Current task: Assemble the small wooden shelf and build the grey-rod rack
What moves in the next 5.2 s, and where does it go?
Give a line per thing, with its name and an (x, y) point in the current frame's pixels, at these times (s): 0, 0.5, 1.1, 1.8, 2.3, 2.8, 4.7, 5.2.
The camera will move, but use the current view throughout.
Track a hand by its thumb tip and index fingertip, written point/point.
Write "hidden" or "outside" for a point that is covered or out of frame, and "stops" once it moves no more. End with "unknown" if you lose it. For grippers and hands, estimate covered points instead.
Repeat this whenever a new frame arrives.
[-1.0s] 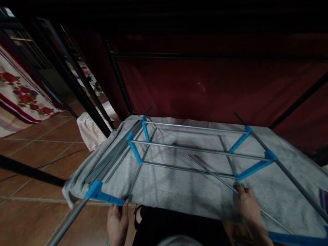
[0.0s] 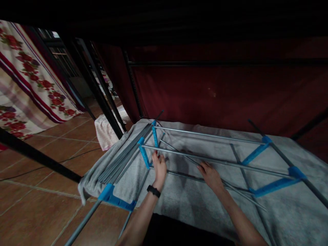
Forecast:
grey metal rod: (207, 170) (205, 158) (207, 149) (207, 143) (198, 143) (197, 142) stops
left hand: (162, 156)/(158, 150) (155, 137)/(151, 133) (156, 138)/(154, 133) (156, 138)/(154, 134) (156, 138)/(152, 133) (186, 152)/(190, 143) (258, 154)/(253, 155) (256, 153)/(250, 155)
right hand: (199, 167)/(199, 168) (198, 156)/(195, 156) (198, 148)/(197, 148) (198, 142)/(198, 144) (197, 144)/(196, 145) (198, 144)/(195, 141) unknown

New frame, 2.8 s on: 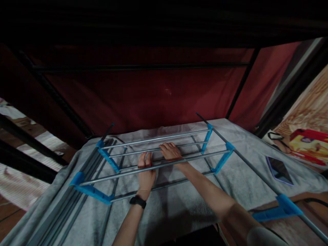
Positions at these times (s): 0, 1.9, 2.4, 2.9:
left hand: (151, 164)/(152, 154) (209, 141)/(206, 143) (208, 141)/(205, 143) (208, 140)/(204, 140)

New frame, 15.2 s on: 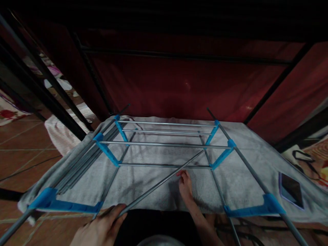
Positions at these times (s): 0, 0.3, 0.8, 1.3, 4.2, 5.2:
grey metal rod: (158, 190) (161, 178) (161, 170) (164, 163) (170, 144) (170, 143)
right hand: (181, 179)/(177, 177) (181, 174)/(181, 170) (183, 161)/(183, 164) (180, 164)/(181, 163) (158, 145)/(156, 143) (158, 143)/(155, 142)

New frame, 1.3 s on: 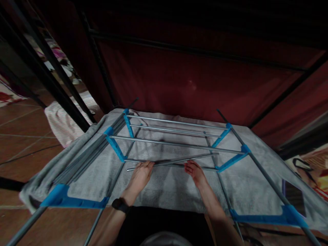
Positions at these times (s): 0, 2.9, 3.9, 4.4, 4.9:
grey metal rod: (172, 162) (177, 143) stops
left hand: (150, 168)/(155, 165) (134, 136)/(133, 134) stops
right hand: (188, 164)/(189, 163) (165, 142)/(162, 140) stops

